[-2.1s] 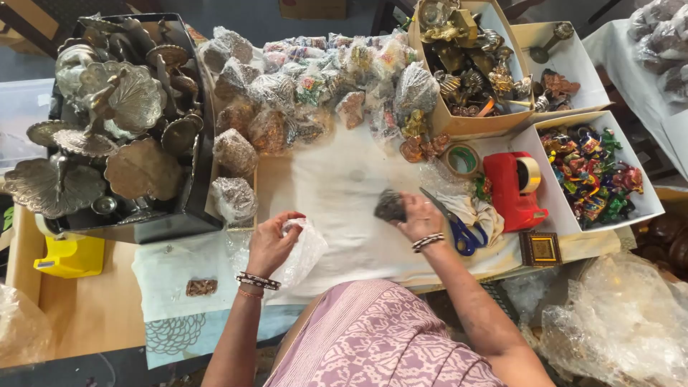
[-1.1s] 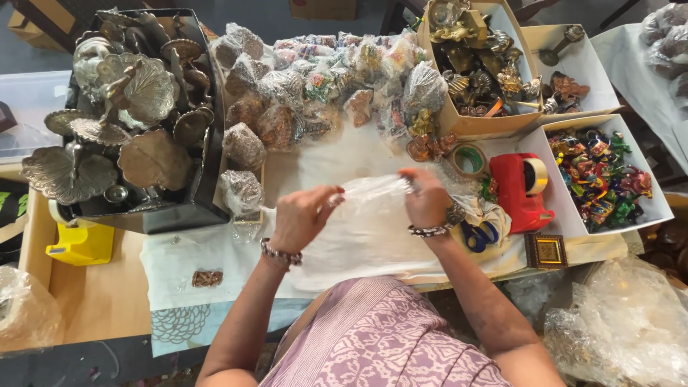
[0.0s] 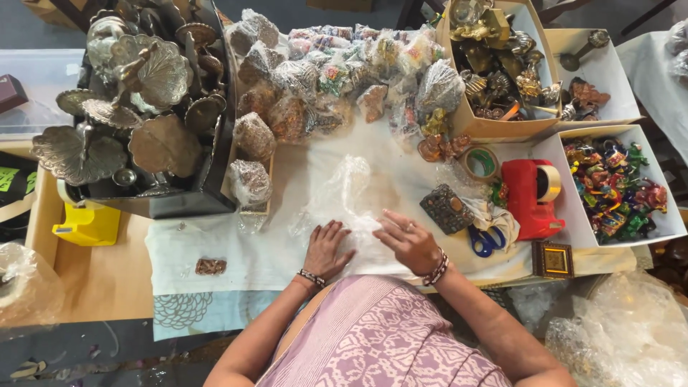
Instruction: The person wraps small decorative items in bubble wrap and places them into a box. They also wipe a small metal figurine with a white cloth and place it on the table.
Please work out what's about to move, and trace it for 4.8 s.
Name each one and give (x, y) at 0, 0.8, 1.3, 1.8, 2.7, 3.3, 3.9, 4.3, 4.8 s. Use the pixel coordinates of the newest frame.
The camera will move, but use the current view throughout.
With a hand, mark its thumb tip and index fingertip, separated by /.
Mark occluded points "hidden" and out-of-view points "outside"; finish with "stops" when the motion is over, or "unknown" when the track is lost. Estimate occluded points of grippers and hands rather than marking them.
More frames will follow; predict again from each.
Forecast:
clear bubble wrap sheet: (349, 210) (337, 208) (324, 212) (351, 215) (357, 214) (365, 215) (356, 210) (374, 211) (370, 203)
left hand: (354, 250)/(348, 230) (350, 271)/(347, 238) (355, 271)/(356, 236) (354, 265)/(354, 233) (382, 237)/(375, 210) (382, 218)/(368, 203) (385, 237)/(376, 215) (389, 249)/(371, 223) (355, 200)/(318, 176)
right hand: (392, 228)/(375, 228) (370, 216)/(375, 213) (332, 274)/(325, 241) (402, 231)/(396, 228) (426, 243)/(422, 239) (415, 181)/(413, 179) (403, 189)/(398, 165) (390, 203)/(389, 204) (382, 232)/(375, 207)

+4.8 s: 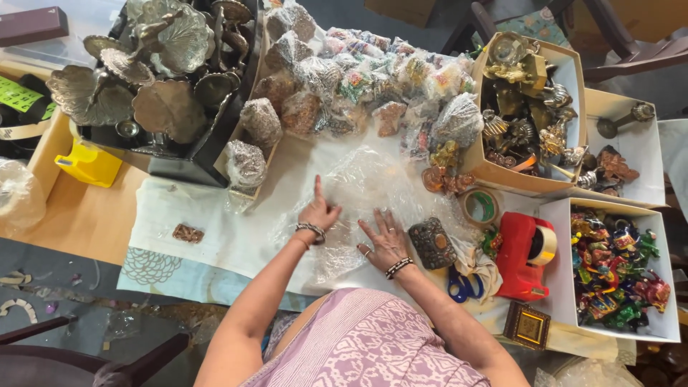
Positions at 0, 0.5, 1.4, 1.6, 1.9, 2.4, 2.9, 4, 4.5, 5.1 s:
clear bubble wrap sheet: (355, 215) (364, 203) (360, 209) (362, 208) (365, 207) (357, 197) (348, 201) (352, 207) (352, 207) (356, 205)
left hand: (340, 209)/(312, 175) (367, 219)/(371, 194) (338, 208)/(340, 210) (343, 214)/(338, 218) (344, 212)/(342, 207) (310, 166)/(303, 154) (319, 228)/(321, 201) (295, 221)/(279, 215) (296, 216)/(294, 216) (304, 194)/(304, 181)

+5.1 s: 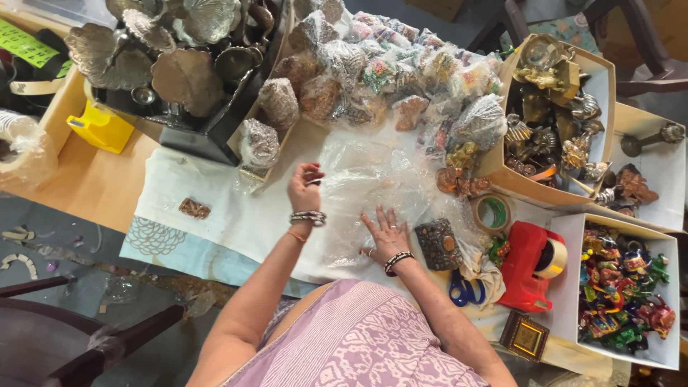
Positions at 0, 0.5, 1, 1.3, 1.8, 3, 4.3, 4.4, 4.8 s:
small dark ornate box with pink base: (437, 244) (437, 244) (437, 244) (437, 244) (436, 240) (353, 189) (361, 193) stops
left hand: (316, 183)/(317, 169) (366, 217)/(372, 191) (359, 212)/(360, 185) (368, 268)/(374, 227) (368, 276)/(376, 231) (368, 275)/(375, 230) (355, 235)/(349, 229) (363, 246)/(353, 226) (358, 255)/(359, 251)
right hand: (361, 253)/(362, 215) (363, 252)/(364, 215) (377, 254)/(369, 219) (402, 233)/(409, 211) (422, 256)/(469, 235) (346, 210)/(338, 170) (366, 216)/(358, 176) (365, 215)/(359, 176) (371, 212)/(361, 177)

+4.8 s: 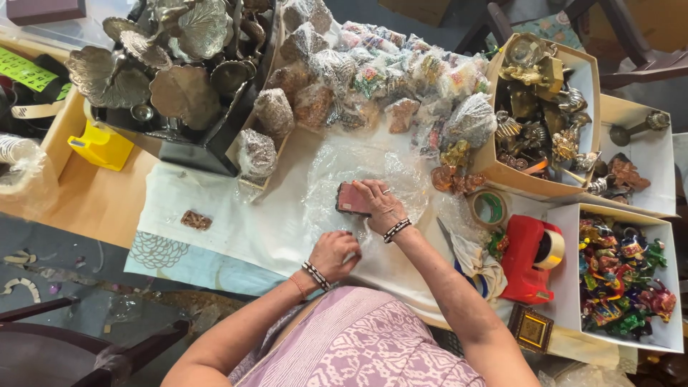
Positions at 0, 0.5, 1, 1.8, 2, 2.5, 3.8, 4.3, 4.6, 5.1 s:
clear bubble wrap sheet: (363, 196) (368, 184) (370, 183) (372, 184) (372, 184) (374, 187) (363, 184) (365, 190) (367, 191) (372, 194)
left hand: (357, 258)/(358, 254) (357, 181)/(354, 177) (366, 182)/(364, 179) (347, 168)/(343, 164) (365, 216)/(356, 186) (333, 175)/(327, 177) (368, 206)/(370, 188) (363, 205)/(364, 186) (364, 208)/(356, 199) (360, 214)/(356, 179)
right hand: (368, 215)/(355, 181) (370, 200)/(362, 188) (383, 201)/(390, 194) (366, 213)/(364, 190) (368, 215)/(364, 191) (362, 214)/(363, 190) (373, 164)/(384, 130) (366, 177)/(365, 176) (366, 199)/(359, 187) (369, 209)/(364, 189)

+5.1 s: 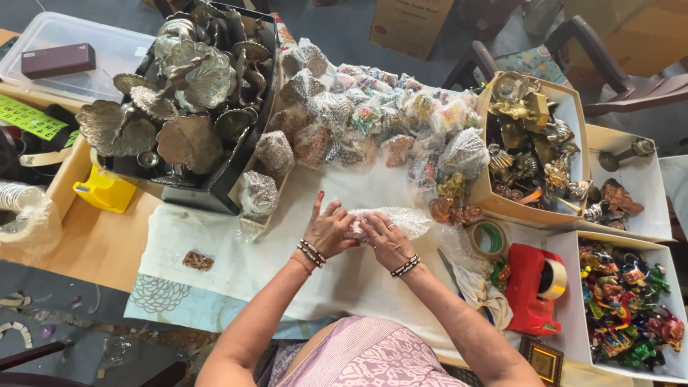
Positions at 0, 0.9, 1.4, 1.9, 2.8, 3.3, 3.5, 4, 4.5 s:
clear bubble wrap sheet: (371, 224) (368, 225) (370, 227) (373, 230) (368, 231) (359, 224) (354, 220) (346, 216) (342, 217)
left hand: (360, 244)/(355, 210) (366, 239)/(362, 215) (360, 236)/(362, 218) (354, 232)/(362, 218) (349, 234)/(375, 229) (353, 240)/(374, 235) (363, 256)/(368, 234) (368, 236)/(363, 233) (360, 231)/(362, 223)
right hand: (369, 239)/(363, 220) (372, 238)/(367, 224) (415, 380)/(396, 363) outside (412, 247)/(410, 244) (399, 242)/(396, 241) (386, 228)/(383, 227) (375, 234)/(375, 227) (365, 239)/(366, 228)

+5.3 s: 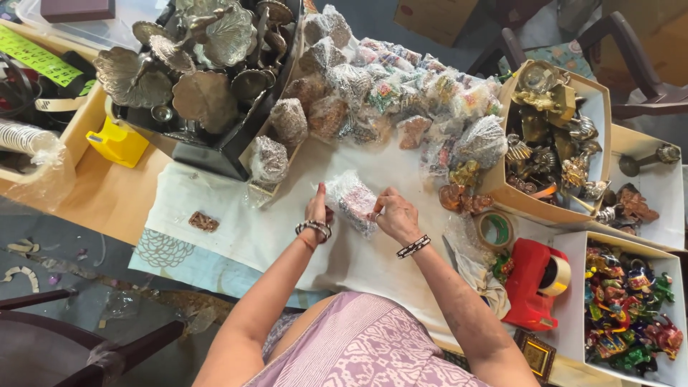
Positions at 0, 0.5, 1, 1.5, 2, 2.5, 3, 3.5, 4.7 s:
clear bubble wrap sheet: (353, 202) (364, 200) (359, 204) (361, 204) (359, 204) (357, 205) (360, 203) (362, 208) (375, 203)
small dark ornate box with pink base: (358, 205) (365, 204) (361, 206) (362, 206) (360, 206) (358, 207) (360, 204) (362, 208) (375, 203)
left hand: (320, 185)/(327, 202) (356, 189)/(356, 186) (333, 185)/(332, 183) (351, 185)/(350, 186) (352, 185)/(349, 193) (352, 185)/(355, 181) (352, 183)/(351, 169) (347, 188)/(362, 183) (354, 190)/(352, 203)
right hand: (367, 218)/(377, 214) (368, 219)/(378, 216) (367, 224)/(379, 220) (368, 226)/(377, 222) (366, 228)/(376, 222) (366, 229)/(377, 223) (372, 224)/(377, 210) (381, 219)/(378, 213) (391, 202)/(388, 200)

